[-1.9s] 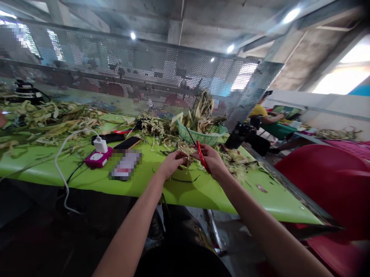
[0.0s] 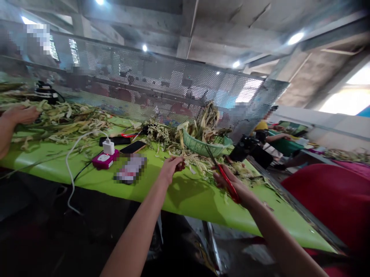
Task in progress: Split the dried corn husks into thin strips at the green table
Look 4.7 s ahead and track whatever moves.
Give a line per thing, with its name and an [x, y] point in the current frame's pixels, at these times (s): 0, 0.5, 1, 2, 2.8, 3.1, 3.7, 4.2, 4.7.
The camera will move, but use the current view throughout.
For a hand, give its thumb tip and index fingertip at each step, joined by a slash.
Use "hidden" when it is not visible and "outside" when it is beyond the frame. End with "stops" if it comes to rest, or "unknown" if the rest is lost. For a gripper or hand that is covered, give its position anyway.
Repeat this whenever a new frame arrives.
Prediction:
scissors with red and yellow handles: [224, 175] [218, 181] [217, 182] [213, 182] [212, 181] [211, 181] [224, 176] [221, 178] [223, 175]
left hand: [184, 157]/[184, 160] [185, 158]/[183, 162] [185, 160]/[184, 163] [189, 166]/[188, 168] [188, 167]/[187, 168] [188, 167]/[187, 168] [187, 163]/[187, 165] [187, 163]/[185, 160] [187, 162]/[185, 159]
right hand: [212, 175]/[212, 168] [208, 183]/[207, 178] [208, 185]/[208, 183] [205, 185]/[202, 182] unknown

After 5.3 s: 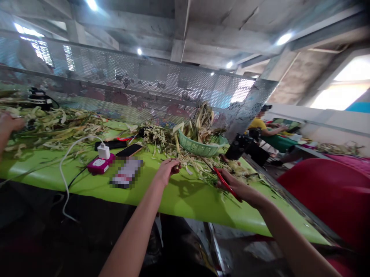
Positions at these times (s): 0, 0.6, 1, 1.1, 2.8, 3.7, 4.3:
scissors with red and yellow handles: [220, 178] [212, 182] [212, 183] [212, 182] [212, 180] [205, 182] [205, 181]
right hand: [216, 181]/[211, 170] [205, 183]/[202, 178] [205, 185]/[201, 178] [206, 186]/[202, 179] [206, 181]/[201, 174] [198, 180]/[192, 179] [197, 181]/[192, 178]

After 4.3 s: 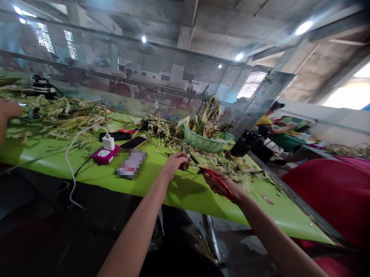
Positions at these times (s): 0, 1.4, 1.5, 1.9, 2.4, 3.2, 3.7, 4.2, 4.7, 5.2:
scissors with red and yellow handles: [212, 176] [236, 182] stops
narrow piece of dried corn husk: [188, 160] [203, 164] [205, 163] [205, 165] [202, 164] [200, 160] stops
left hand: [188, 160]/[187, 159] [202, 169]/[199, 169] [203, 170]/[201, 171] [205, 169]/[199, 169] [204, 170]/[197, 166] [199, 167]/[197, 170] [195, 165]/[193, 167] [195, 168]/[195, 170] stops
right hand: [204, 176]/[198, 173] [208, 159]/[207, 160] [209, 160]/[208, 159] [213, 160]/[211, 164] [209, 161]/[206, 164] [207, 162]/[206, 163] [205, 169]/[202, 166] [218, 160]/[216, 159] [212, 161]/[209, 162] [213, 161]/[211, 160]

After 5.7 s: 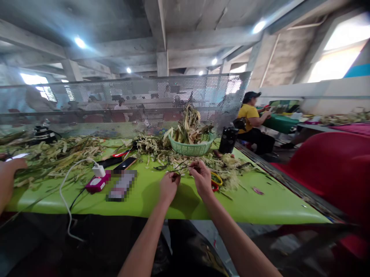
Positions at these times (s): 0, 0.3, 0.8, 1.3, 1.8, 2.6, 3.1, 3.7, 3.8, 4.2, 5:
narrow piece of dried corn husk: [181, 168] [182, 169] [182, 169] [180, 170] [179, 173] [177, 173] stops
right hand: [189, 168]/[191, 168] [188, 167]/[190, 166] [190, 166]/[192, 167] [185, 169]/[186, 168] [181, 173]/[183, 171] [178, 172]/[180, 170] [176, 175]/[179, 176] [180, 171]/[182, 170] [180, 171]/[181, 171] [177, 174]/[177, 174] [178, 173]/[178, 172]

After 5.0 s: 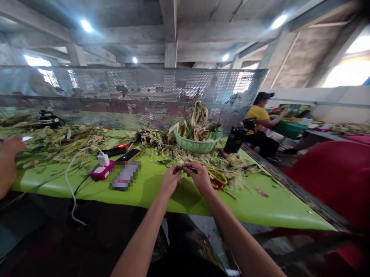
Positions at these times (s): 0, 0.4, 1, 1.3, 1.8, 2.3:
right hand: [184, 168]/[184, 167] [186, 167]/[186, 166] [197, 163]/[196, 164] [211, 158]/[207, 158] [187, 168]/[188, 167] [188, 166]/[189, 167]

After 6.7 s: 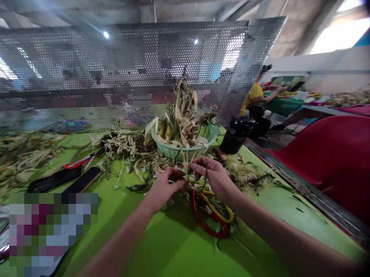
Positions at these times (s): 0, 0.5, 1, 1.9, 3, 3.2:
narrow piece of dried corn husk: [187, 172] [186, 174] [187, 174] [187, 173] [181, 171] [177, 175]
left hand: [186, 181]/[183, 177] [186, 180]/[182, 174] [186, 181]/[185, 177] [187, 179]/[183, 180] [177, 170]/[177, 173] [176, 169]/[173, 172]
right hand: [191, 165]/[192, 167] [187, 174]/[189, 176] [190, 171]/[191, 178] [187, 173]/[189, 180] [185, 173]/[187, 184] [186, 179]/[185, 185]

